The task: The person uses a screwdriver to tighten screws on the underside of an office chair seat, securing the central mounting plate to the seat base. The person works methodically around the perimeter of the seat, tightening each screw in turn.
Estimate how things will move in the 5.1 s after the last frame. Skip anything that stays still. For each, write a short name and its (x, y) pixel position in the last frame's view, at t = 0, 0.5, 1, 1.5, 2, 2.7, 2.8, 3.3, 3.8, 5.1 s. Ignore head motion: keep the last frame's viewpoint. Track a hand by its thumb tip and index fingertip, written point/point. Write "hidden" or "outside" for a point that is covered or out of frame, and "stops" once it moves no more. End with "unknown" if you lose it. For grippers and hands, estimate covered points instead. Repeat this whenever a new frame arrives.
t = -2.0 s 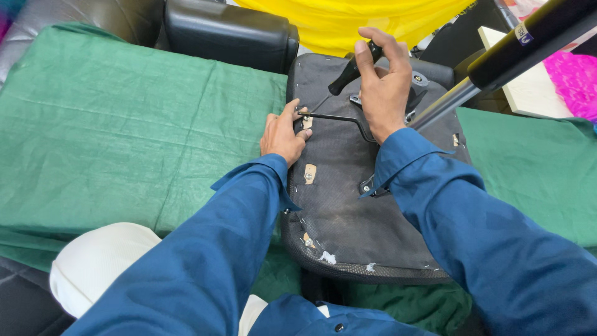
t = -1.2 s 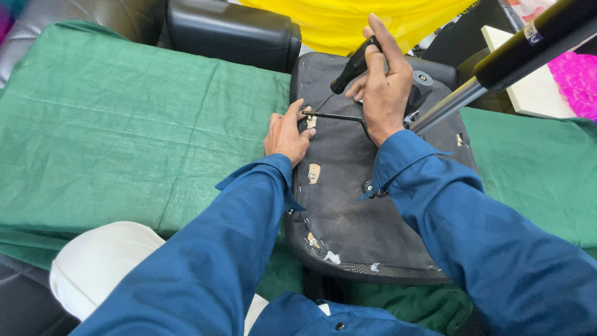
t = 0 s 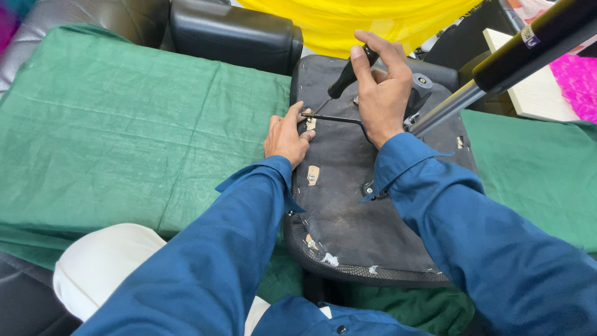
right hand: (357, 52)/(358, 35) (356, 51)/(361, 34) (359, 49)/(366, 27) (371, 53)/(373, 28) (369, 59)/(375, 29) (368, 53)/(373, 29) (375, 57)/(376, 28) (370, 61)/(372, 32) (364, 55)/(370, 34) (364, 59)/(369, 35)

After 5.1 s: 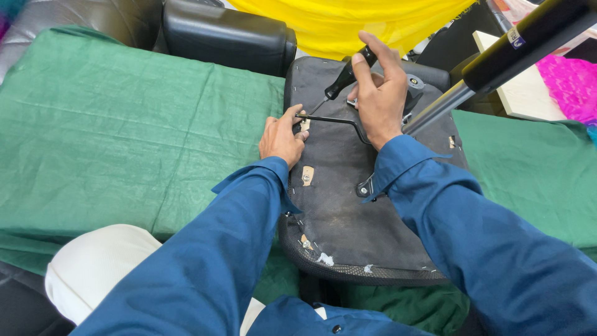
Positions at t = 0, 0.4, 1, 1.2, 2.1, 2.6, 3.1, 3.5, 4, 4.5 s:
black-handled screwdriver: (340, 84) (338, 83) (339, 82) (336, 83) (333, 79) (333, 80) (337, 83) (336, 78) (339, 80) (399, 129)
left hand: (306, 134)/(299, 105) (305, 134)/(299, 105) (305, 134)/(299, 105) (304, 134)/(299, 105) (303, 135)/(297, 105) (303, 134)/(297, 105) (304, 137)/(295, 104) (302, 145)/(291, 106) (300, 154)/(289, 109) (309, 172)/(288, 130)
right hand: (357, 60)/(362, 36) (354, 59)/(360, 34) (359, 60)/(361, 37) (350, 59)/(353, 37) (345, 53)/(351, 25) (343, 53)/(351, 30) (352, 63)/(361, 33) (344, 63)/(353, 36) (348, 61)/(367, 38) (442, 112)/(452, 116)

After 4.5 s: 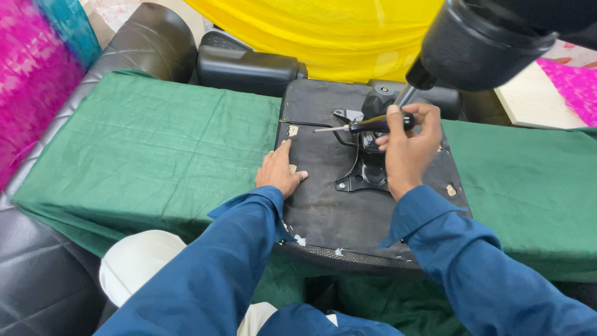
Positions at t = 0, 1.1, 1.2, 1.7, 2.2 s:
black-handled screwdriver: (362, 126) (444, 146) (442, 149) (409, 162) (429, 164)
left hand: (305, 175)/(286, 140) (318, 186)/(292, 157) (319, 188)/(293, 158) (319, 192)/(295, 161) (318, 199)/(305, 185)
right hand: (393, 108)/(405, 110) (451, 156)/(465, 161) (448, 162)/(461, 166) (409, 189)/(417, 181) (477, 185)/(481, 178)

